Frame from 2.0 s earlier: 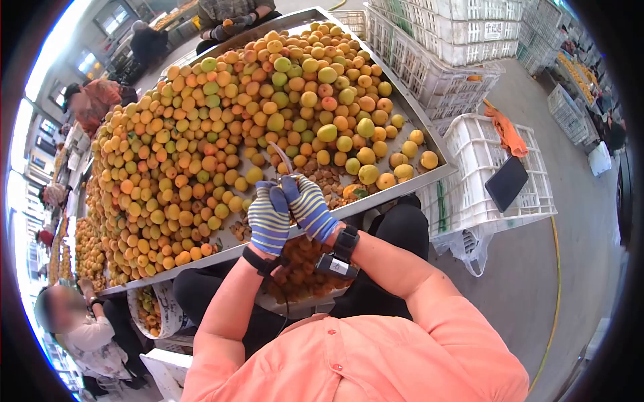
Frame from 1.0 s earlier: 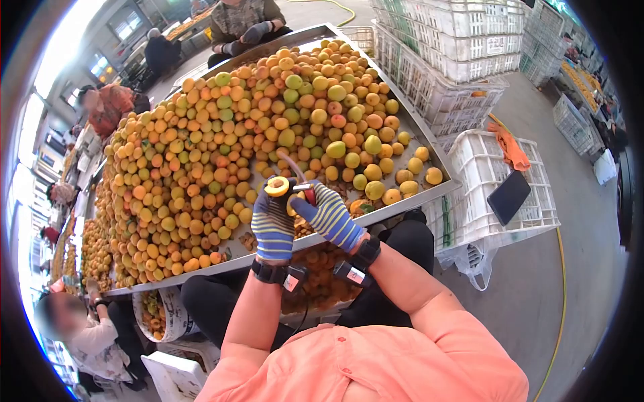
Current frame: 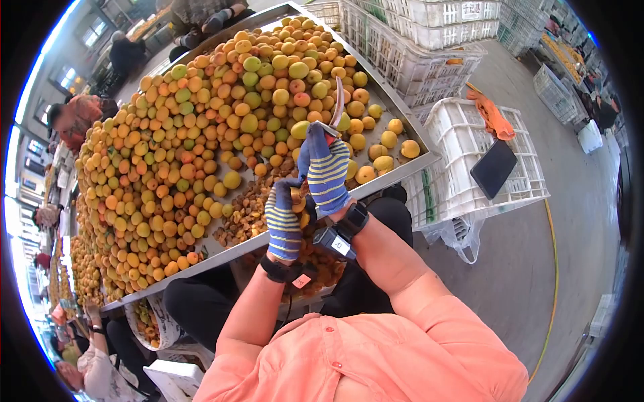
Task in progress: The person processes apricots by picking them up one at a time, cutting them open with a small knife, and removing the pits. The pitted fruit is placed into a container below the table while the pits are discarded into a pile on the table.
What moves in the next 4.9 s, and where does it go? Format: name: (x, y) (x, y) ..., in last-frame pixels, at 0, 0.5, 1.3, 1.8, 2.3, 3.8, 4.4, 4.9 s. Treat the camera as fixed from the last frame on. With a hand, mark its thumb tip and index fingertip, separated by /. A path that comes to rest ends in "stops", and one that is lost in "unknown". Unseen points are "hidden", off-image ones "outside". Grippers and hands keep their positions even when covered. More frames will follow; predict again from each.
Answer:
small curved knife: (335, 119) (349, 122) (334, 131) (304, 140) (275, 150) (246, 186) (251, 199) (251, 202)
orange apricot: (298, 200) hidden hidden hidden (289, 272) hidden hidden hidden
left hand: (282, 183)/(296, 183) (285, 183)/(289, 181) (293, 178)/(307, 174) (249, 170)/(272, 168) (282, 249)/(299, 257) (199, 204)/(218, 188) (216, 205)/(218, 177) (210, 202)/(221, 177)
right hand: (315, 122)/(307, 148) (332, 126)/(324, 145) (317, 131)/(309, 148) (274, 187)/(268, 179) (271, 162)/(284, 159) (252, 200)/(253, 199) (257, 213)/(261, 206) (259, 214)/(259, 206)

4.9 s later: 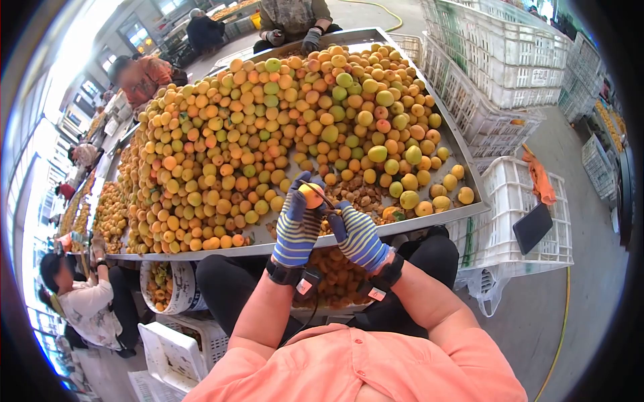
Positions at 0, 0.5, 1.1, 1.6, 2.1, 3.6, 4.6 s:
small curved knife: (329, 204) (328, 200) (328, 197) (328, 204) (328, 205) (364, 171) (407, 162)
red-blushed apricot: (311, 195) (317, 192) (320, 197) (315, 198) (319, 200) (324, 222) (364, 225)
left hand: (296, 193)/(307, 174) (306, 185)/(318, 172) (314, 190)/(329, 188) (300, 187)/(317, 186) (313, 190)/(320, 185) (313, 204)/(329, 200) (345, 197)/(365, 210)
right hand: (334, 217)/(334, 210) (332, 214)/(339, 209) (331, 213)/(337, 205) (328, 214)/(337, 210) (330, 216)/(336, 209) (352, 181)/(350, 192) (396, 158)/(391, 182)

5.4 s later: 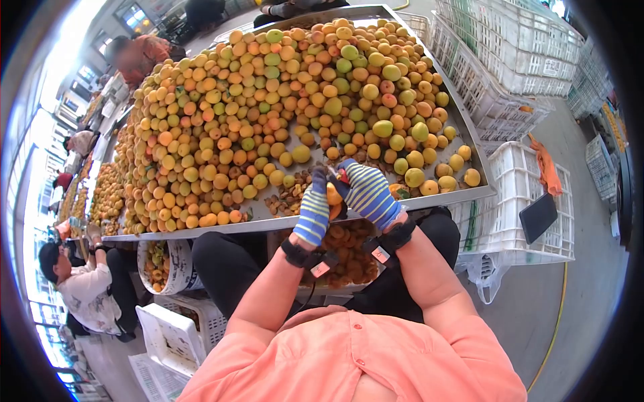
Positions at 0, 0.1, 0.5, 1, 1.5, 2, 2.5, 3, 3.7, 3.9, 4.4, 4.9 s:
small curved knife: (333, 171) (347, 157) (359, 151) (352, 154) (344, 148) (335, 165) (333, 166) (330, 166) (327, 172) (327, 175) (330, 172) (326, 176)
red-blushed apricot: (333, 198) (333, 234) hidden hidden hidden hidden hidden hidden hidden hidden hidden hidden
yellow-orange apricot: hidden hidden hidden hidden (247, 150) (316, 175) (323, 182) (315, 176) (311, 168) (312, 169) (319, 163) (318, 170)
left hand: (317, 171)/(337, 186) (330, 203)/(345, 225) (306, 235)/(319, 236) (238, 161)/(237, 143) (245, 141)/(253, 146) (298, 169)/(321, 165) (312, 171)/(329, 175) (320, 168)/(320, 169) (293, 158)/(314, 161) (297, 159)/(314, 162) (302, 153)/(327, 155) (304, 161)/(332, 162)
right hand: (332, 179)/(344, 172) (343, 164)/(354, 158) (354, 159)/(366, 157) (349, 161)/(360, 155) (340, 166)/(346, 163) (337, 180)/(336, 181) (335, 182)/(340, 183) (332, 177)/(334, 181) (330, 184)/(330, 186) (330, 188)/(337, 186) (333, 183)/(341, 181) (332, 189)/(341, 187)

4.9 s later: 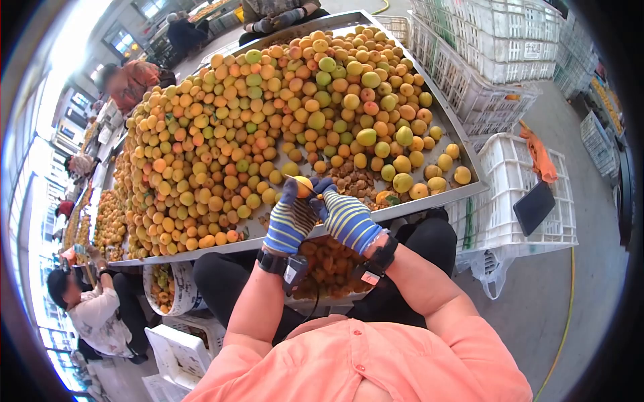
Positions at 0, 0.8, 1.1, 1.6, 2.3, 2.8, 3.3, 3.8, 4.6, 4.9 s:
small curved knife: (311, 191) (316, 188) (316, 188) (316, 192) (315, 196) (311, 188) (312, 186) (328, 175) (333, 157) (319, 191)
yellow-orange apricot: (301, 187) (303, 184) (301, 182) (303, 185) (301, 183) (295, 181) (294, 181) (321, 191) (306, 188) (301, 195)
left hand: (287, 179)/(314, 177) (294, 180)/(311, 172) (294, 178)/(305, 164) (296, 178)/(307, 170) (308, 179)/(309, 175) (304, 179)/(280, 158) (291, 173)/(292, 166) (315, 181)/(323, 186) (277, 171)/(305, 178) (285, 181)/(304, 181)
right hand: (317, 204)/(327, 200) (318, 200)/(325, 193) (320, 202)/(331, 199) (319, 204)/(328, 199) (315, 210)/(307, 206) (314, 200)/(322, 201) (316, 197)/(319, 201) (324, 191)/(332, 188) (332, 168)/(323, 181) (311, 200)/(315, 188)

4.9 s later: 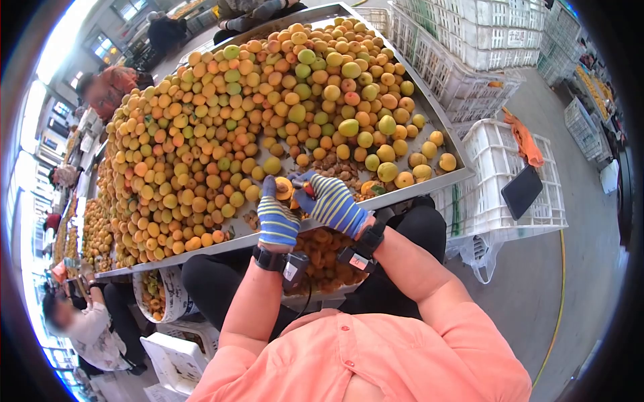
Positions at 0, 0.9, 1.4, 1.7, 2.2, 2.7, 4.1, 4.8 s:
small curved knife: (303, 185) (376, 130) (380, 133) (379, 130) (324, 150) (319, 150) (310, 158) (301, 171)
yellow-orange apricot: (285, 190) (333, 208) (315, 194) (295, 198) hidden hidden hidden hidden
yellow-green apricot: (272, 166) (272, 166) (272, 166) (272, 166) (272, 166) hidden (292, 171) (286, 170)
left hand: (267, 177)/(287, 176) (314, 180)/(336, 193) (295, 173)/(317, 180) (284, 180)/(295, 183) (293, 239)/(301, 238) (278, 165)/(268, 152) (299, 164)/(295, 163) (267, 162)/(291, 160)
right hand: (296, 195)/(299, 182) (355, 132)/(347, 153) (369, 126)/(363, 146) (371, 120)/(366, 135) (317, 161)/(329, 161) (315, 161)/(326, 158) (307, 170)/(301, 182) (304, 184)/(307, 189)

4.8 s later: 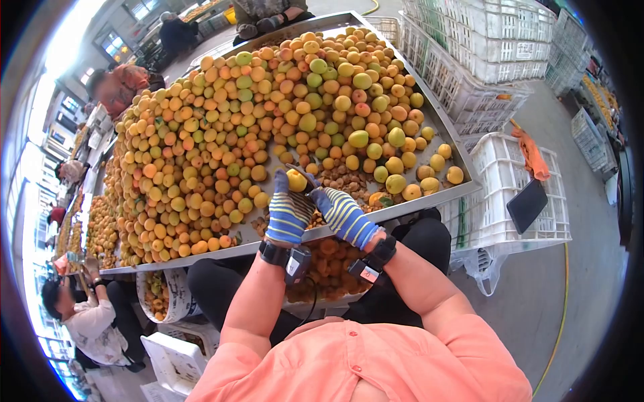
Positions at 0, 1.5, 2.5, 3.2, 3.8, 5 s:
small curved knife: (311, 181) (311, 192) (310, 196) (304, 193) (306, 184) (343, 149)
yellow-green apricot: (296, 180) (297, 184) (295, 186) (294, 185) (298, 177) (318, 190)
left hand: (278, 171)/(302, 170) (288, 179)/(307, 182) (278, 176)/(305, 182) (301, 180)/(302, 180) (293, 171)/(300, 170) (295, 186)/(319, 196)
right hand: (314, 194)/(316, 198) (313, 203)/(316, 196) (311, 205)/(313, 191) (308, 204)/(311, 205) (308, 199)/(314, 204) (345, 158)/(331, 177)

